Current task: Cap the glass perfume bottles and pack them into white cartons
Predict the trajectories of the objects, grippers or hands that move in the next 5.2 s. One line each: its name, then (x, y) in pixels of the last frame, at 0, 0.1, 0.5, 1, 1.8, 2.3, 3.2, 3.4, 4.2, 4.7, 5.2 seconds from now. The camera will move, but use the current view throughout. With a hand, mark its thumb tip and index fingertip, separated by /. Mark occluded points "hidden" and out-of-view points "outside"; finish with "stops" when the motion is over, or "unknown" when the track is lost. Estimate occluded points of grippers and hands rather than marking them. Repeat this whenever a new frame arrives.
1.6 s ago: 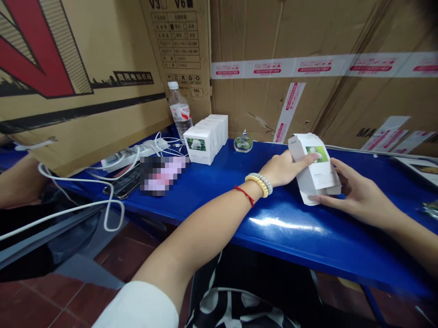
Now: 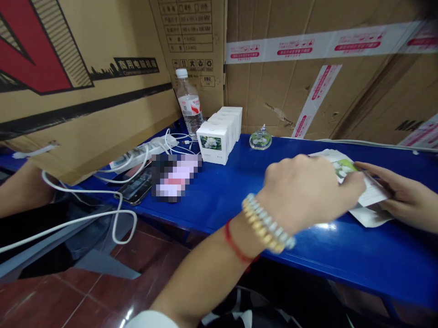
white carton with green flower picture: (352, 182) (347, 182) (339, 188) (346, 192) (353, 195) (351, 195) (354, 195) (371, 197) outside outside outside
left hand: (368, 176)/(321, 187) (308, 192)/(286, 199) (131, 199)/(129, 186) (135, 197)/(131, 184) (135, 197)/(125, 178) (137, 192)/(133, 178) (141, 200)/(125, 182) (175, 220)/(161, 198) (350, 171)/(332, 161) (352, 167)/(333, 159) (368, 205)/(361, 184)
right hand: (368, 196)/(354, 164) (367, 195)/(351, 166) (365, 197)/(344, 169) (366, 199)/(346, 170) (368, 199)/(347, 172) (368, 200)/(348, 172) (366, 202)/(348, 169) (362, 202)/(352, 167) outside outside unknown

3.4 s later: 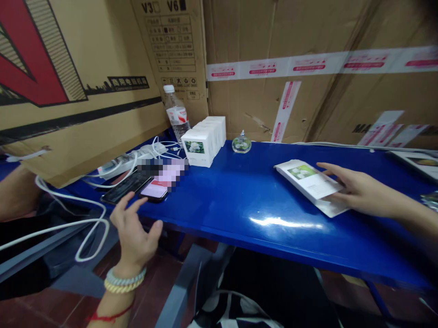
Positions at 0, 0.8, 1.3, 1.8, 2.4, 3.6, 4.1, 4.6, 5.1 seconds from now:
white carton with green flower picture: (309, 181) (379, 188) (378, 181) (412, 203) (352, 189) stops
plain white cardboard insert: hidden outside outside (399, 154) (308, 146) (337, 140) (341, 145) (365, 148) (358, 166)
left hand: (158, 218)/(145, 199) (309, 167)/(298, 161) (310, 164)/(299, 159) (325, 194)/(320, 178) (292, 150)/(286, 140) (334, 162)/(328, 133) (324, 153)/(319, 134) (332, 165)/(347, 143) (333, 168)/(323, 127)
right hand: (323, 193)/(316, 165) outside outside unknown

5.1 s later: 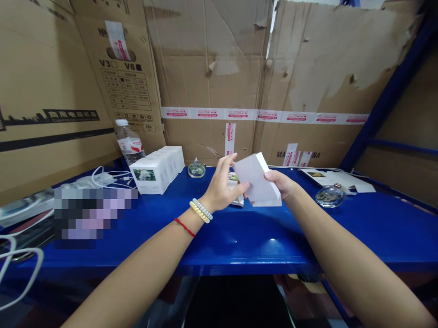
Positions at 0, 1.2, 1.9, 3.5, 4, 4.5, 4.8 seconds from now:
white carton with green flower picture: (237, 196) (237, 196) (234, 184) (235, 188) (229, 158) (247, 152) (254, 153)
plain white cardboard insert: (258, 180) (252, 171) (260, 160) (272, 175) (273, 190) stops
left hand: (247, 184)/(238, 156) (226, 170)/(229, 165) (219, 183)/(220, 171) (214, 173)/(216, 161) (209, 167)/(196, 150) (239, 179)/(225, 168) (242, 184)/(235, 183)
right hand: (263, 176)/(238, 177) (257, 166)/(253, 163) (266, 154)/(264, 158) (271, 168)/(273, 170) (248, 166)/(251, 165) (237, 177)/(255, 147) (242, 175)/(255, 146)

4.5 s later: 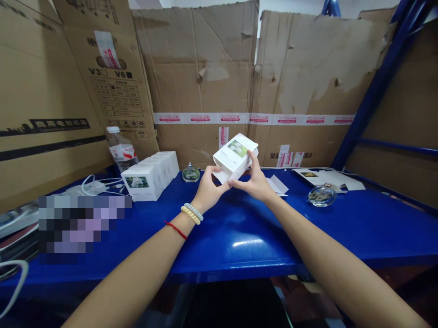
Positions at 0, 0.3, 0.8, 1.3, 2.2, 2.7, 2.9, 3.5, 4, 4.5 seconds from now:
white carton with green flower picture: (235, 157) (241, 158) (234, 169) (236, 169) (229, 163) (230, 163) (230, 162) (230, 163) (232, 164) (228, 164)
left hand: (232, 182)/(219, 172) (235, 187)/(228, 187) (232, 182)/(226, 166) (230, 183)/(228, 164) (228, 178)/(223, 162) (227, 178)/(222, 162) (228, 179)/(223, 163) (232, 171)/(224, 162) (233, 174)/(226, 163) (220, 166)/(217, 157)
right hand: (230, 181)/(247, 150) (235, 179)/(247, 149) (241, 180)/(238, 158) (242, 177)/(240, 162) (241, 183)/(237, 161) (240, 183)/(237, 160) (240, 183)/(236, 160) (243, 178)/(238, 159) (241, 179)/(240, 161) (239, 179)/(240, 157)

